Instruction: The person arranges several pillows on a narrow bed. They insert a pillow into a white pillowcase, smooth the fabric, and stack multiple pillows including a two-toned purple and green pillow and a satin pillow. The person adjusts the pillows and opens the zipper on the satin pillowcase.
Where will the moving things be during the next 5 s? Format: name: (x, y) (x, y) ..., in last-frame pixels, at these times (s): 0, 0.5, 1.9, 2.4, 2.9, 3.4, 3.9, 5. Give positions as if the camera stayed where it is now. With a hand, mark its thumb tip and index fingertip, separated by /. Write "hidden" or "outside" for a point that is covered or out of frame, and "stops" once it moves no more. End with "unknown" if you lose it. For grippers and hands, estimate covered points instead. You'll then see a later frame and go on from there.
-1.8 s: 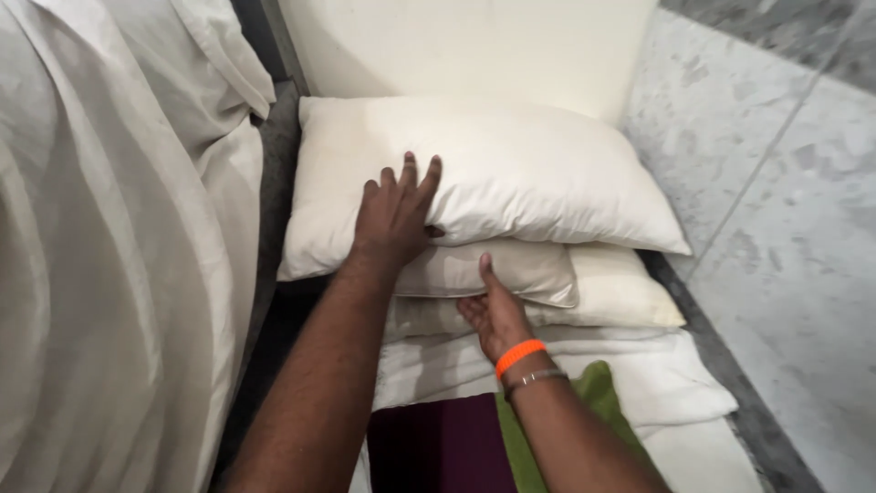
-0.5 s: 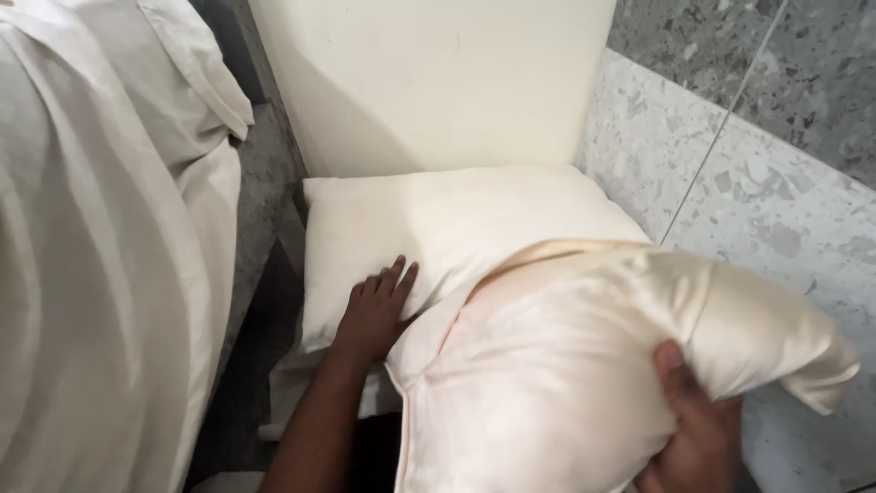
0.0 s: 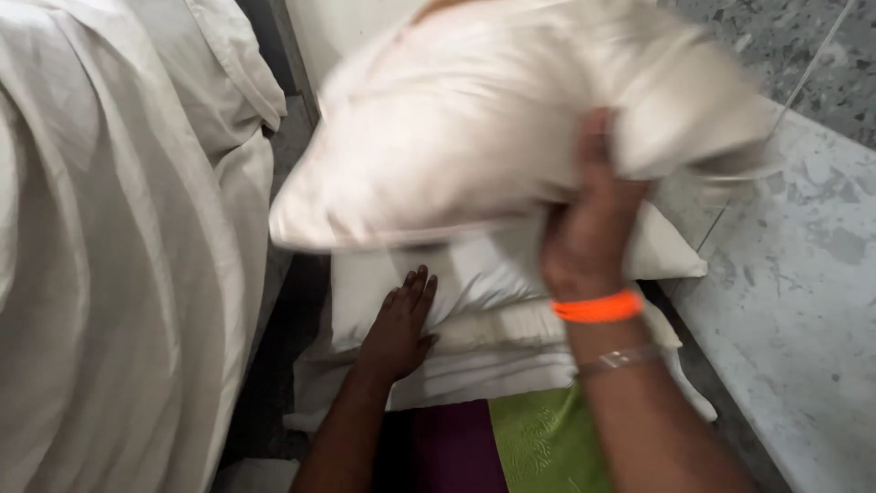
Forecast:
beige satin cushion: (506, 123) (437, 210) stops
purple and green cushion with satin back: (495, 459) (495, 459) outside outside stops
left hand: (435, 338)/(434, 277) (431, 359)/(426, 301) (461, 468)/(388, 458) outside/(499, 478) outside/(433, 476) outside/(382, 490) outside/(476, 484) (496, 453)/(469, 407)
right hand: (591, 134)/(595, 121) (442, 299)/(443, 311) (612, 470)/(636, 456) outside outside/(576, 478) outside outside/(547, 478) (541, 462)/(535, 412)

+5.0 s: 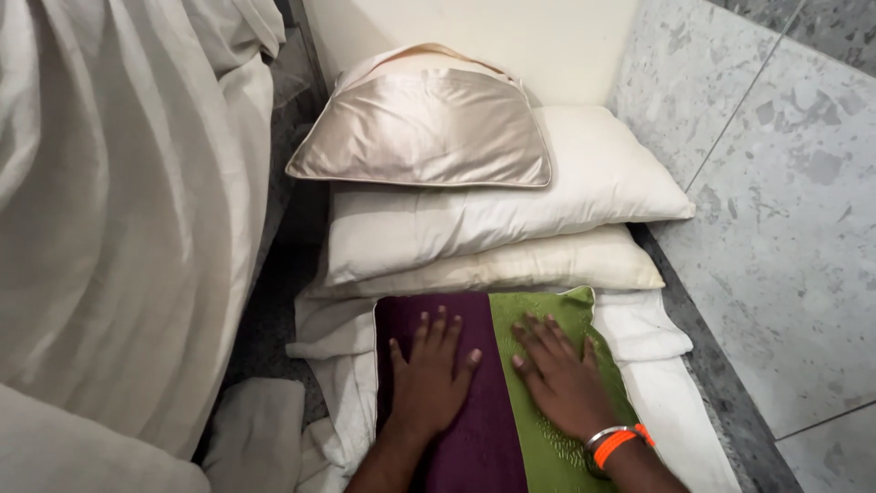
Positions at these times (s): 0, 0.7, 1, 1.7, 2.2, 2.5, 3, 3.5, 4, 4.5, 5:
purple and green cushion with satin back: (501, 411) (501, 411) (501, 411) (501, 411) (501, 411) (501, 411) (506, 420) (518, 403) (533, 363) (540, 336) (556, 375)
left hand: (477, 356)/(454, 319) (476, 334)/(464, 300) (470, 336)/(446, 306) (421, 338)/(374, 323) (468, 424)/(409, 378) (468, 405)/(410, 373) (439, 383)/(383, 389) (446, 369)/(403, 359) (447, 366)/(398, 327) (398, 366)/(397, 328) (384, 351)/(421, 371)
right hand: (518, 365)/(514, 325) (532, 334)/(536, 302) (519, 342)/(517, 311) (595, 346)/(616, 329) (581, 422)/(610, 385) (582, 407)/(613, 384) (587, 402)/(621, 394) (594, 391)/(618, 367) (625, 378)/(660, 345) (619, 383)/(656, 338) (686, 372)/(659, 368)

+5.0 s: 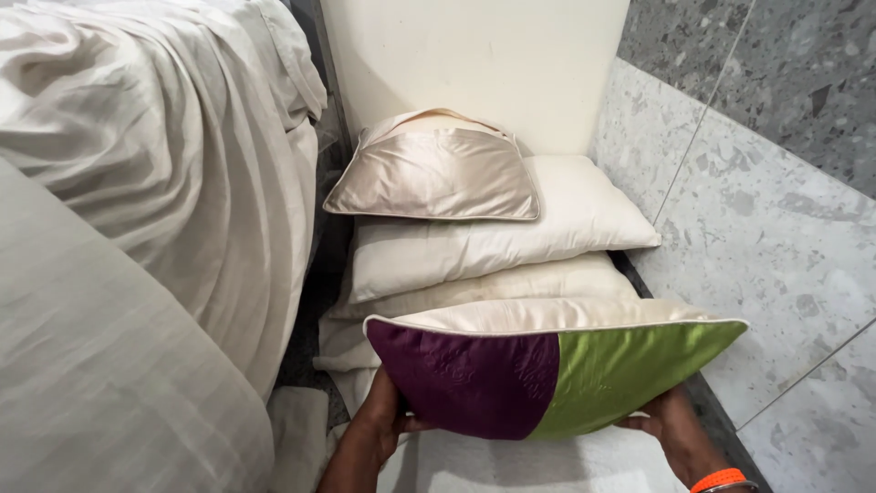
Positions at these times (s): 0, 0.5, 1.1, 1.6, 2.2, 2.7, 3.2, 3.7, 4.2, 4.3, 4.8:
purple and green cushion with satin back: (541, 370) (527, 385) (515, 408) stops
left hand: (397, 349)/(428, 370) (415, 350)/(405, 365) (444, 414)/(415, 367) (485, 424)/(471, 380) (464, 413)/(425, 387) (423, 402)/(390, 404) (496, 398)/(475, 363) (462, 376)/(420, 360) (480, 356)/(463, 331) (481, 357)/(453, 331) (462, 347)/(426, 332)
right hand: (652, 367)/(633, 369) (664, 375)/(645, 362) (603, 404)/(603, 382) (542, 422)/(539, 390) (537, 420)/(568, 389) (594, 401)/(614, 410) (506, 407)/(505, 367) (559, 372)/(589, 363) (489, 362)/(490, 330) (489, 360)/(499, 329) (536, 345)/(561, 327)

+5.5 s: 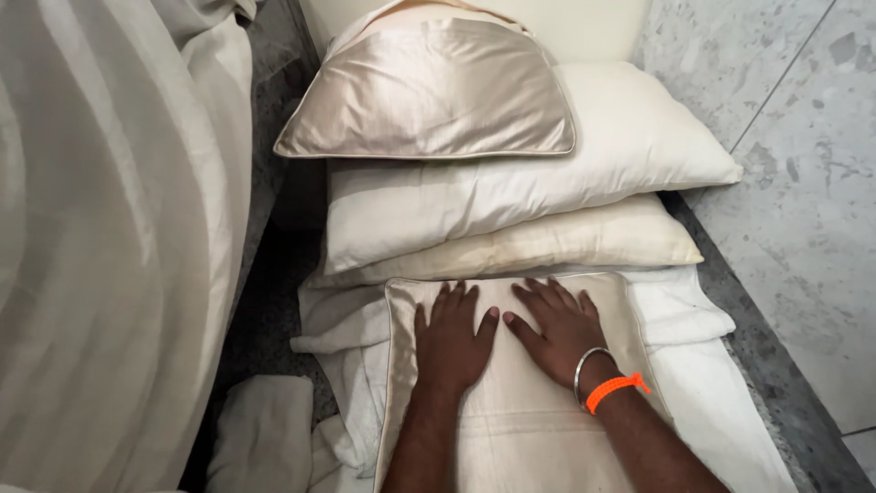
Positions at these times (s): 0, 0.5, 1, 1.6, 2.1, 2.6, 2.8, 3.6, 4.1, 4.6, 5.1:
left hand: (493, 313)/(471, 289) (458, 309)/(415, 294) (503, 360)/(481, 319) (452, 447)/(403, 398) (485, 484)/(475, 441) (498, 483)/(496, 454) (513, 483)/(505, 463) outside/(547, 467) outside/(565, 462) stops
right hand: (509, 323)/(514, 290) (584, 301)/(597, 288) (556, 374)/(560, 328) (604, 441)/(627, 388) (629, 453)/(634, 418) (605, 454)/(613, 439) (618, 449)/(625, 443) (620, 436)/(649, 448) (618, 444)/(630, 435) (612, 438)/(618, 431) (618, 425)/(614, 427)

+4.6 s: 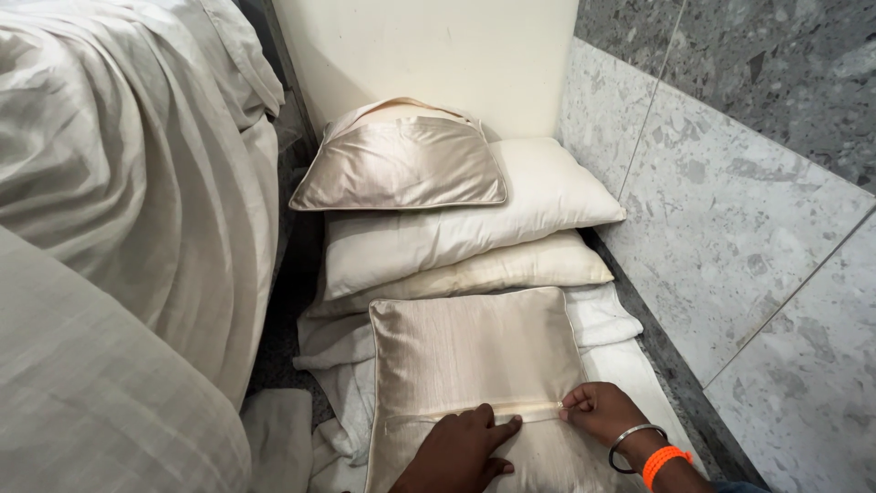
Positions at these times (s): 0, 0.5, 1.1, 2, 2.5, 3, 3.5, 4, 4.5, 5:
left hand: (513, 479)/(516, 426) (513, 475)/(518, 428) (524, 477)/(531, 430) (529, 490)/(534, 427) (522, 459)/(518, 424) (497, 439)/(505, 440) (497, 442)/(514, 438) (498, 443)/(514, 438) (507, 421)/(499, 423) (505, 415)/(499, 418)
right hand: (561, 417)/(567, 413) (566, 407)/(564, 411) (562, 406)/(563, 414) (560, 406)/(559, 411) (554, 406)/(551, 410) (535, 420)/(534, 425) (554, 413)/(553, 417) (550, 412)/(545, 418) (535, 411)/(531, 417) (526, 414)/(521, 416)

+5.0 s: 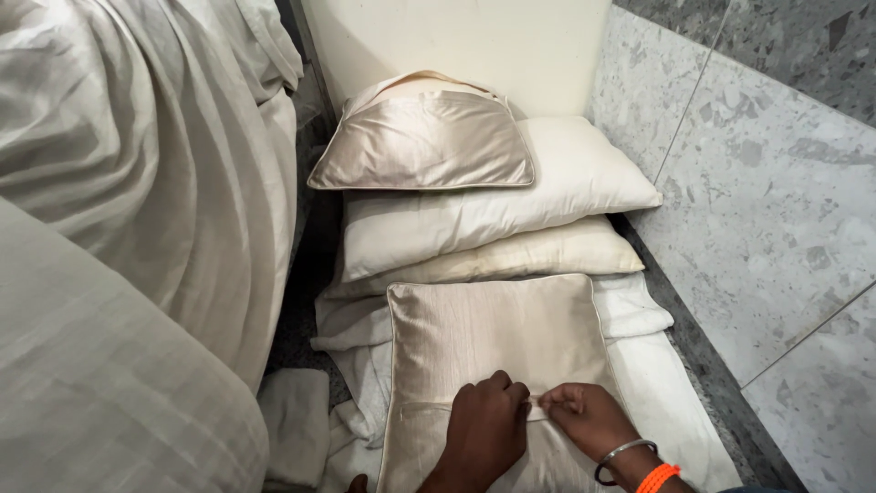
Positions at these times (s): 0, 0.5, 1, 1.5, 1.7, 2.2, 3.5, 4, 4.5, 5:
left hand: (526, 406)/(520, 409) (534, 406)/(519, 395) (526, 406)/(514, 402) (513, 406)/(506, 401) (509, 406)/(502, 402) (497, 406)/(490, 401) (430, 404)/(425, 398) (407, 403)/(400, 397) (408, 397)/(403, 393) (445, 460)/(436, 426)
right hand: (546, 405)/(540, 406) (553, 423)/(550, 404) (549, 423)/(552, 411) (549, 423)/(553, 411) (548, 424)/(556, 415) (554, 427)/(560, 419) (558, 443)/(566, 436) (558, 446)/(566, 438) (557, 447)/(568, 438) (547, 473)/(534, 421)

